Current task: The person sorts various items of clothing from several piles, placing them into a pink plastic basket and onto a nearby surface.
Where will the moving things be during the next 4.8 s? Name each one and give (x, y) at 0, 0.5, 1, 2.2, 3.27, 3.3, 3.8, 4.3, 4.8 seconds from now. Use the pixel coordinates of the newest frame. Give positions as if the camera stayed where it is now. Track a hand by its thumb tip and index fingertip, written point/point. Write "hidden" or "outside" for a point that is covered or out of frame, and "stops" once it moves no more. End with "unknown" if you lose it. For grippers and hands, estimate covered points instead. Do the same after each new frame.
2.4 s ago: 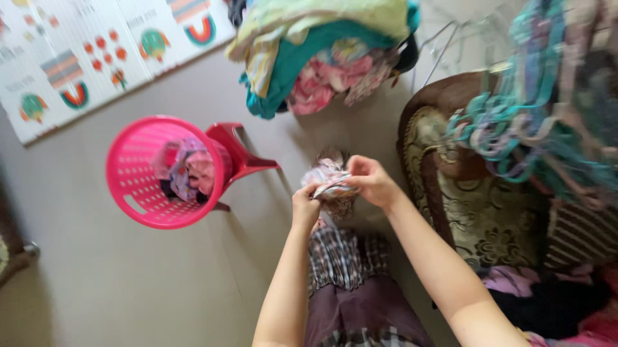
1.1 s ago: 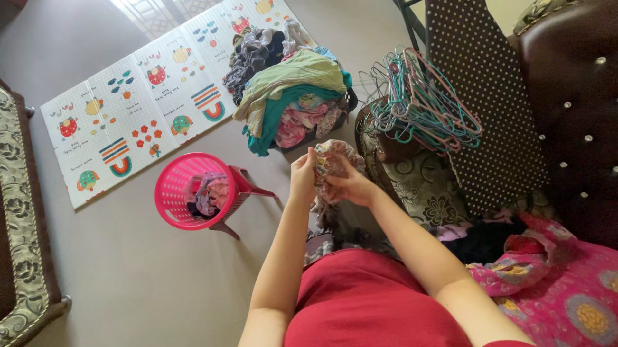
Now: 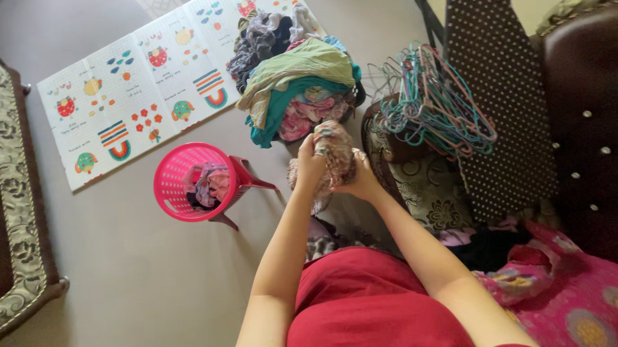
beige floral garment: (330, 159) (307, 117) (328, 85) (335, 66) stops
pink garment with yellow circles: (550, 294) (550, 294) (550, 294) (550, 294) (579, 287) (585, 289) (601, 293) (582, 312) (513, 295)
left hand: (320, 145)/(322, 136) (260, 109)/(256, 99) (295, 112)/(296, 111) (464, 243)/(463, 243) (503, 229)/(500, 227) (505, 231)/(501, 229) (559, 253)/(554, 247) (542, 264)/(537, 265) (457, 220)/(450, 227)
right hand: (333, 186)/(347, 150) (341, 103)/(339, 90) (340, 109)/(345, 100) (468, 275)/(470, 276) (527, 266)/(526, 262) (532, 266)/(532, 261) (536, 289)/(527, 287) (530, 302)/(567, 301) (468, 265)/(466, 260)

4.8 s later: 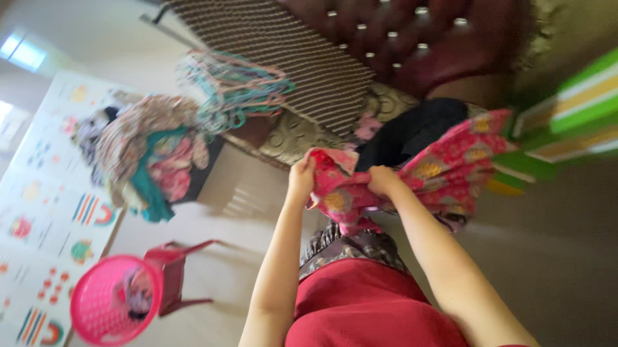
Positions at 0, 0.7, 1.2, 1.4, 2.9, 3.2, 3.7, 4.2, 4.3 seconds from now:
pink garment with yellow circles: (406, 178) (270, 205) (215, 235) (193, 232) (201, 228) (198, 230) (211, 212) (222, 250) (223, 247)
left hand: (315, 158)/(320, 166) (209, 206)/(212, 215) (198, 214)/(202, 215) (221, 230)/(201, 212) (200, 210)/(199, 196) (204, 209)/(201, 200) (200, 248)/(200, 249) (240, 211)/(232, 205) (235, 229)/(224, 217)
right hand: (372, 182)/(372, 179) (228, 206)/(221, 197) (243, 208)/(236, 200) (232, 197)/(217, 195) (225, 213)/(219, 212) (221, 193)/(215, 196) (272, 120)/(271, 123) (245, 218)/(241, 213) (242, 213)/(243, 215)

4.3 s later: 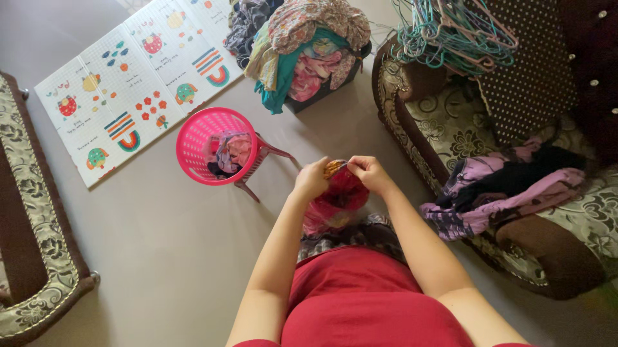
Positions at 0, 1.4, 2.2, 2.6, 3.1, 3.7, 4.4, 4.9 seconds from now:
pink garment with yellow circles: (336, 196) (336, 192) (342, 185) (326, 176) (326, 166) (326, 159) (333, 170) (351, 178)
left hand: (336, 178)/(331, 161) (326, 166)/(329, 162) (338, 193)/(334, 190) (312, 158)/(316, 149) (295, 164)/(276, 157) (315, 156)/(319, 156) (281, 156)/(278, 153) (336, 177)/(336, 168)
right hand: (348, 167)/(348, 170) (343, 168)/(335, 155) (349, 153)/(337, 157) (350, 143)/(350, 154) (358, 123)/(349, 119) (339, 153)/(338, 137) (369, 155)/(361, 141) (353, 153)/(346, 143)

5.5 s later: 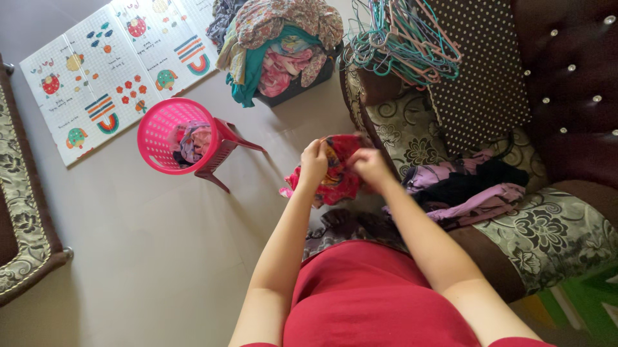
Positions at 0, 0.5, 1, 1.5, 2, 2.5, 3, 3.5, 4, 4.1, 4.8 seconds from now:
pink garment with yellow circles: (333, 172) (334, 171) (334, 160) (330, 163) (327, 175) (338, 161) (324, 173) (339, 172) (343, 161) (345, 160) (318, 169)
left hand: (325, 141)/(324, 145) (309, 145)/(304, 141) (295, 168)/(293, 156) (339, 171)/(332, 159) (322, 139)/(328, 139) (300, 130)/(307, 137) (298, 127)/(305, 130) (321, 177)/(308, 164) (311, 154)/(313, 152) (302, 144)/(305, 151) (283, 142)/(280, 130)
right hand: (355, 164)/(347, 162) (342, 152)/(341, 158) (361, 115)/(353, 118) (341, 120)/(335, 125) (333, 175)/(347, 149) (390, 136)/(390, 135) (345, 163)/(344, 160) (337, 136)/(332, 135) (366, 124)/(359, 119) (383, 121)/(377, 119) (357, 150)/(358, 152)

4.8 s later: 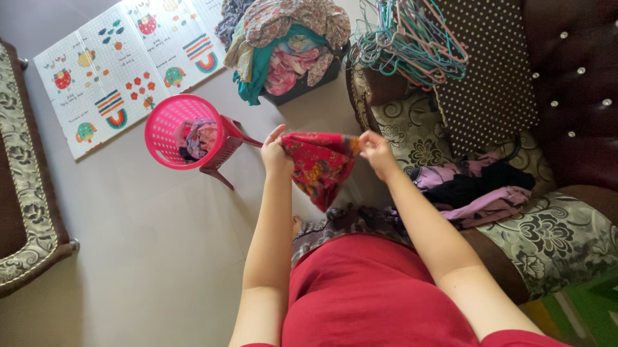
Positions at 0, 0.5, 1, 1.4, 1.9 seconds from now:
pink garment with yellow circles: (320, 164) (335, 156) (305, 140) (270, 66) (277, 8)
left hand: (284, 136)/(281, 124) (328, 139)/(328, 135) (258, 97)/(261, 96) (210, 51)/(210, 47) (255, 83)/(246, 64)
right hand: (360, 145)/(360, 147) (348, 118)/(346, 115) (356, 151)/(346, 143) (327, 57)/(323, 36) (306, 68)/(316, 45)

